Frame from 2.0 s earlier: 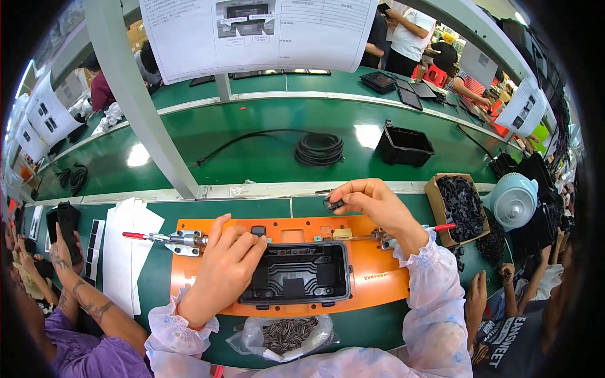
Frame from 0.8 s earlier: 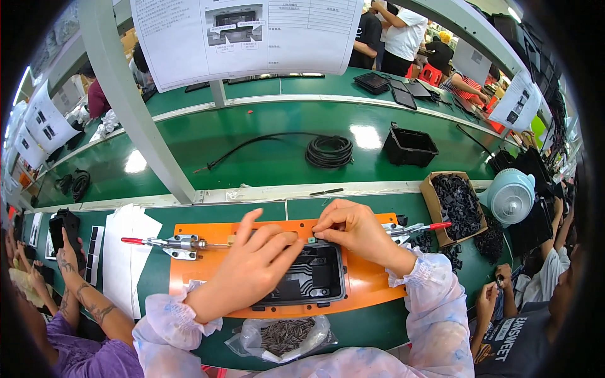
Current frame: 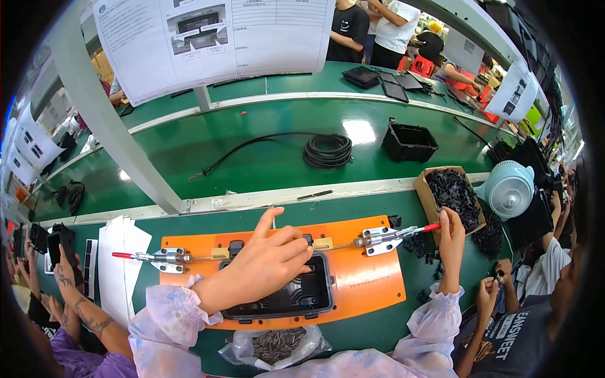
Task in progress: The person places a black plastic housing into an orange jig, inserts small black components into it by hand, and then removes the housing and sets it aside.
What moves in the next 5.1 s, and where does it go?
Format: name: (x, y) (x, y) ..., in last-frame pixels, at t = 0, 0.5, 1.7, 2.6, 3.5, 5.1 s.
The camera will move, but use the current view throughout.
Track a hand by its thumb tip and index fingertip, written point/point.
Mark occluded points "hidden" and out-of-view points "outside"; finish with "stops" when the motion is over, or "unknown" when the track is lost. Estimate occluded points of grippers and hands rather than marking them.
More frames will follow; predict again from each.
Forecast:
black plastic housing: (280, 286) (280, 286) (280, 286) (280, 286) (280, 286) (321, 143)
red-handled toggle clamp: (412, 232) (395, 226) (381, 238) (381, 238) (415, 222) (378, 276)
red-handled toggle clamp: (147, 257) (147, 257) (145, 248) (193, 250) (154, 262) (146, 255)
left hand: (304, 270)/(307, 254) (300, 268)/(304, 254) (107, 226)/(105, 209) (190, 245)/(187, 230) (125, 219)/(112, 201) (280, 348)/(288, 340)
right hand: (440, 212)/(442, 206) (402, 197)/(400, 183) (270, 269)/(249, 252) (251, 268)/(237, 252) (451, 187)/(451, 180) (322, 154)/(320, 146)

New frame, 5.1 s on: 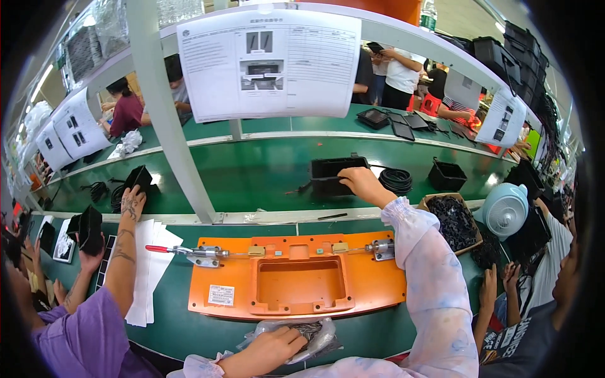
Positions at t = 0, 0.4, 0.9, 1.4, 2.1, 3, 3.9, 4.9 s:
black plastic housing: (338, 176) (340, 179) (407, 172) stops
left hand: (295, 350)/(303, 342) (295, 352)/(303, 345) (253, 259)/(252, 253) (240, 266)/(249, 251) (328, 254)/(334, 245) (319, 258)/(334, 249) (298, 351)/(301, 345) (302, 349)/(307, 343)
right hand: (341, 183)/(338, 176) (350, 186)/(349, 179) (383, 221)/(382, 215) (390, 235)/(388, 231) (442, 253)/(443, 252) (414, 279)/(411, 271) (412, 262)/(415, 258) (429, 269)/(420, 266)

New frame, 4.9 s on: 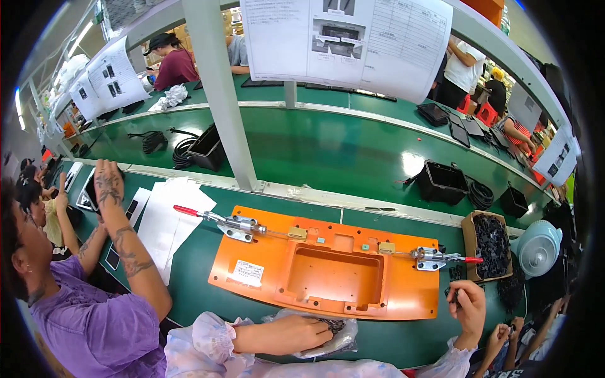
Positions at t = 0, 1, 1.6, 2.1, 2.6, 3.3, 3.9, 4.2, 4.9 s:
black plastic housing: (208, 148) (208, 148) (208, 148) (243, 133) (252, 137) (341, 252) (335, 270) (334, 272) (332, 275)
small black plastic latch: (452, 295) (409, 254) (400, 247) (402, 259) (399, 247) (444, 217) (356, 217) (316, 226) (309, 231)
small black plastic latch: hidden (416, 264) (407, 260) (411, 274) (412, 271) (449, 243) hidden hidden (361, 207)
left hand: (314, 342)/(320, 336) (292, 255)/(295, 244) (304, 278)/(309, 269) (264, 141)/(260, 134) (256, 146)/(255, 144) (303, 298)/(323, 272) (306, 308)/(329, 286) (311, 311)/(330, 288) (297, 258)/(310, 238)
right hand: (458, 288)/(450, 283) (415, 248)/(400, 246) (409, 244)/(390, 239) (400, 250)/(388, 248) (404, 247)/(392, 239) (446, 218)/(441, 204) (358, 215)/(355, 212) (312, 222)/(310, 221) (348, 198)/(340, 196)

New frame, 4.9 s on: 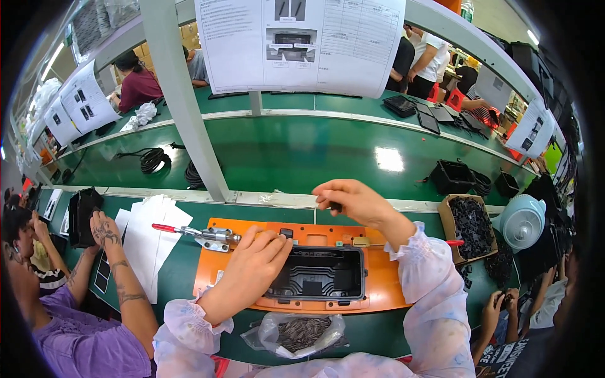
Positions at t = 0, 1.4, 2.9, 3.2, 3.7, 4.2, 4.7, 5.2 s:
red-handled toggle clamp: (449, 243) (449, 243) (431, 244) (435, 237) (420, 239) (399, 242) stops
small black plastic latch: (336, 206) (346, 241) stops
left hand: (277, 263)/(287, 242) (304, 300)/(322, 285) (327, 263)/(345, 246) (329, 268)/(344, 248) (325, 261)/(344, 235) (157, 222)/(160, 223) (140, 205)/(146, 190) (241, 233)/(242, 224)
right hand: (321, 199)/(313, 197) (348, 241)/(339, 232) (471, 225)/(465, 217) (457, 205)/(450, 202) (367, 239)/(373, 203) (302, 263)/(289, 241) stops

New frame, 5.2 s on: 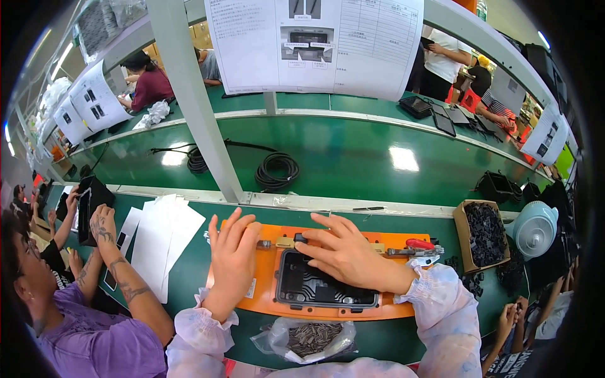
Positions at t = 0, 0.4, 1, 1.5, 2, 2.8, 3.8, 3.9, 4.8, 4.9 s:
black plastic housing: (327, 281) (327, 281) (327, 281) (325, 278) (378, 162) (393, 165) stops
red-handled toggle clamp: (421, 249) (421, 249) (442, 250) stops
red-handled toggle clamp: (211, 236) (250, 244) (196, 233) (205, 235) stops
small black plastic latch: hidden hidden hidden hidden hidden hidden (446, 266) (446, 266) (453, 278) (450, 284)
left hand: (253, 237)/(255, 227) (238, 225)/(243, 215) (160, 214)/(156, 203) (313, 346)/(314, 341) (314, 343)/(317, 338) (283, 239)/(286, 225) (363, 249)/(368, 247) (360, 250)/(370, 246) (321, 290)/(343, 278) (318, 313)/(339, 299)
right hand: (311, 266)/(300, 247) (412, 240)/(409, 222) (463, 231)/(464, 216) (332, 315)/(328, 302) (384, 170)/(386, 164) (408, 202)/(410, 186) (442, 272)/(450, 264) (442, 271)/(450, 261) (448, 282)/(448, 279) (446, 287)/(452, 282)

